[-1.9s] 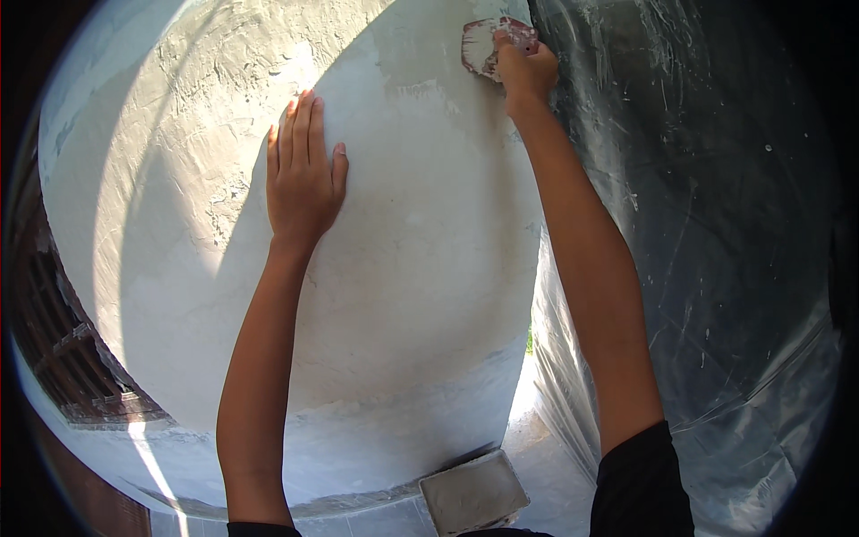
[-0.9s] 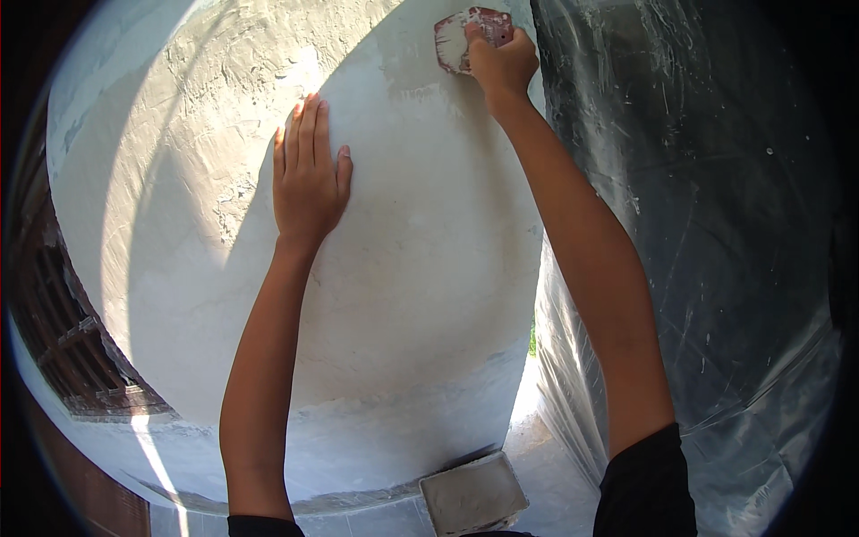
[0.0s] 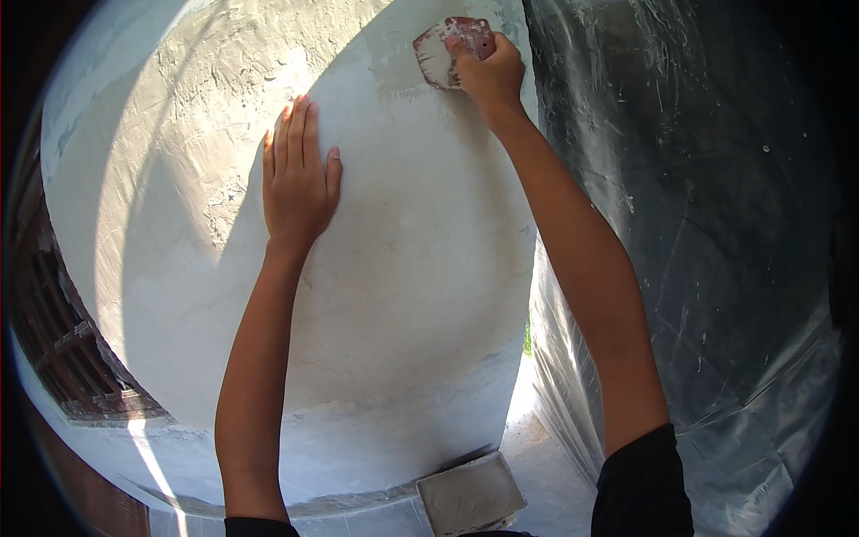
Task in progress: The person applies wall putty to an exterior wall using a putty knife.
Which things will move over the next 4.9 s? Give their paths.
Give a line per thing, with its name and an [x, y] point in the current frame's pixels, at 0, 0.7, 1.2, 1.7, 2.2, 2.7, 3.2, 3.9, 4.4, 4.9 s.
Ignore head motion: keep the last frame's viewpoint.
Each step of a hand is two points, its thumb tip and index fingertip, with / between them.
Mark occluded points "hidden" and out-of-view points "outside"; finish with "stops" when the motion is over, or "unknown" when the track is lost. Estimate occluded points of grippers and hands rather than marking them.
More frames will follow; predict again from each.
red plastic putty knife: [451, 52] [405, 70] [429, 60] [424, 65] [443, 75] [526, 82] [510, 97] [526, 212] [510, 405] [497, 503]
right hand: [450, 45]/[471, 50] [411, 61]/[436, 62] [434, 50]/[455, 52] [417, 64]/[443, 62] [448, 64]/[470, 69] [522, 68]/[532, 78] [505, 85]/[520, 94] [537, 203]/[535, 206] [521, 397]/[515, 397] [500, 499]/[501, 497]

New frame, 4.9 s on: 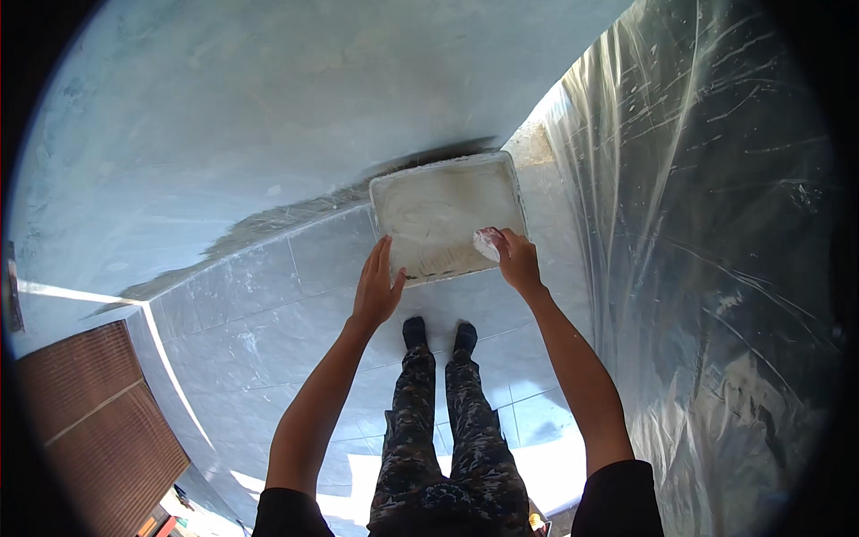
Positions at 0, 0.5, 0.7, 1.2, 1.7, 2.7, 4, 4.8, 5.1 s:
red plastic putty knife: [491, 243] [476, 255] [476, 254] [475, 252] [490, 242] [593, 73] hidden hidden hidden
left hand: [402, 271]/[388, 237] [415, 287]/[375, 254] [418, 288]/[378, 254] [418, 288]/[378, 255] [417, 289]/[377, 257] [380, 80]/[327, 8] unknown
right hand: [497, 237]/[499, 234] [480, 253]/[479, 249] [481, 253]/[480, 249] [477, 248]/[473, 244] [485, 236]/[485, 233] [621, 93]/[606, 52] unknown

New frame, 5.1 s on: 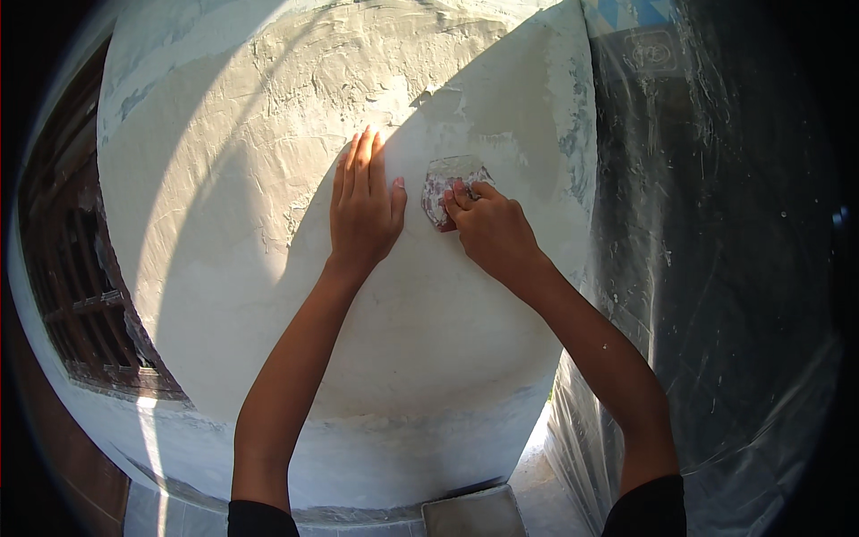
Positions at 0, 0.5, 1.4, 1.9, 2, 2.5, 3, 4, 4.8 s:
red plastic putty knife: [455, 191] [443, 197] [463, 87] [496, 81] [481, 85] [474, 104] [518, 99] [462, 100] [500, 98]
right hand: [464, 213]/[453, 194] [465, 205]/[456, 182] [466, 71]/[483, 77] [481, 69]/[493, 79] [485, 68]/[495, 77] [491, 85]/[501, 93] [511, 85]/[517, 94] [477, 88]/[491, 90] [511, 86]/[520, 91]

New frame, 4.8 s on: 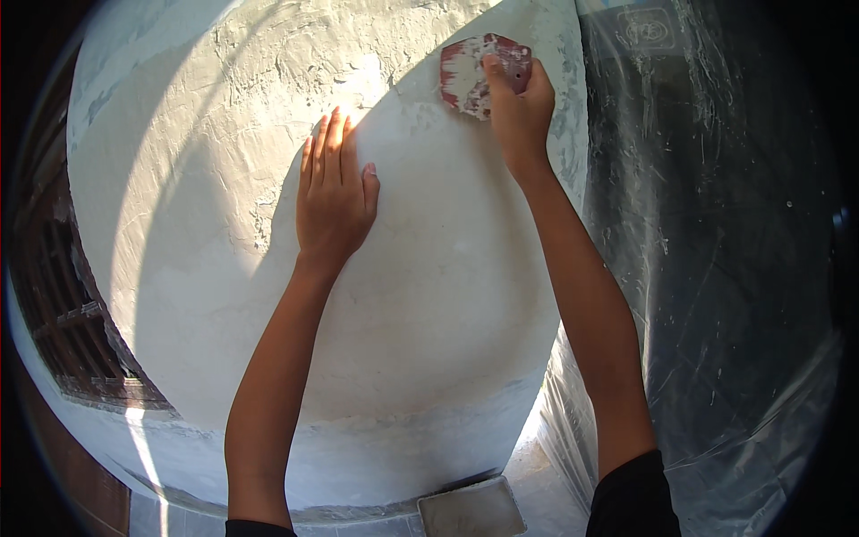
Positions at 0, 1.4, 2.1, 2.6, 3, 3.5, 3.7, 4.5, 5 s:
red plastic putty knife: [483, 75] [490, 47] [451, 51] [502, 53] [486, 68] [495, 77] [458, 83] [515, 67] [470, 81]
right hand: [495, 62]/[504, 68] [486, 32]/[493, 43] [449, 39]/[463, 45] [498, 40]/[505, 48] [497, 54]/[507, 60] [491, 60]/[500, 70] [484, 65]/[490, 71] [498, 50]/[505, 59] [481, 66]/[491, 70]

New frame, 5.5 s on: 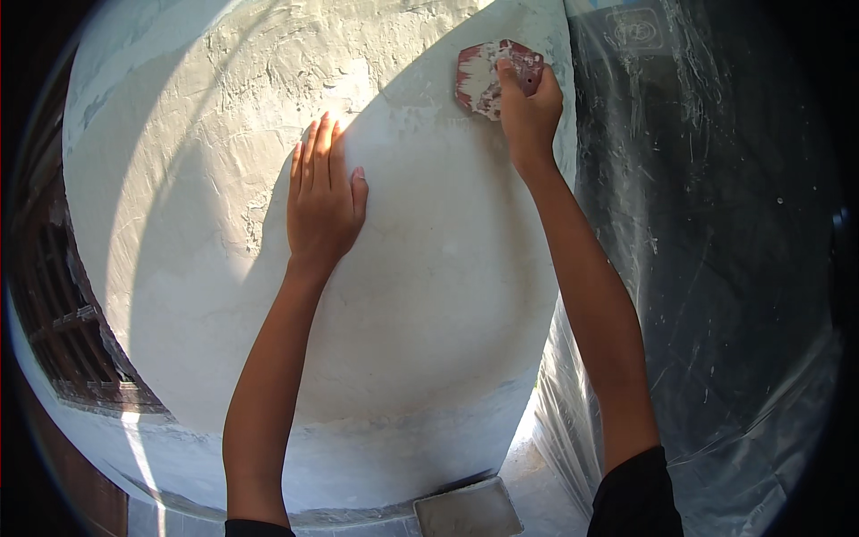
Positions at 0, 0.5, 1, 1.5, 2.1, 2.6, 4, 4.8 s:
red plastic putty knife: [497, 79] [491, 87] [481, 67] [508, 49] [425, 82] [421, 89] [442, 89] [426, 55]
right hand: [499, 63]/[506, 72] [486, 75]/[495, 81] [479, 53]/[489, 59] [500, 36]/[508, 43] [440, 66]/[457, 64] [436, 74]/[454, 73] [468, 70]/[479, 73] [435, 37]/[449, 37]

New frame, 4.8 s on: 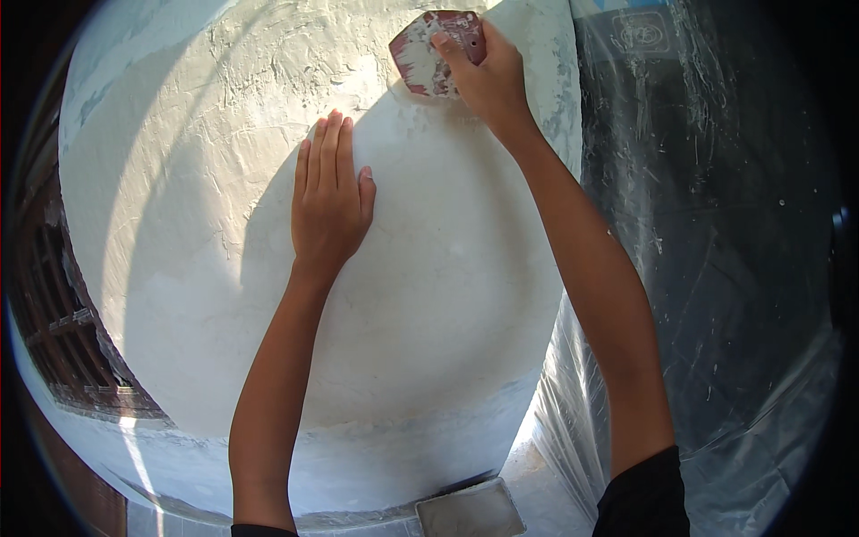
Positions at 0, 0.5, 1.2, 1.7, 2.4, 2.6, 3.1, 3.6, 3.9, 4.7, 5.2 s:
red plastic putty knife: [436, 52] [420, 65] [466, 64] [557, 191] [526, 419] [521, 460] [507, 520] [490, 527] [486, 531] [488, 536] [495, 531]
left hand: [360, 169]/[349, 118] [356, 171]/[344, 122] [360, 169]/[350, 119] [366, 183]/[360, 134] [438, 410]/[437, 389] [440, 453]/[438, 438] [442, 531]/[431, 517] outside outside unknown
right hand: [446, 35]/[459, 35] [432, 46]/[448, 45] [470, 50]/[484, 51] [572, 175]/[572, 170] [536, 410]/[532, 404] [528, 452]/[523, 448] [512, 514]/[512, 515] [495, 525]/[495, 522] [490, 531]/[490, 529] stops

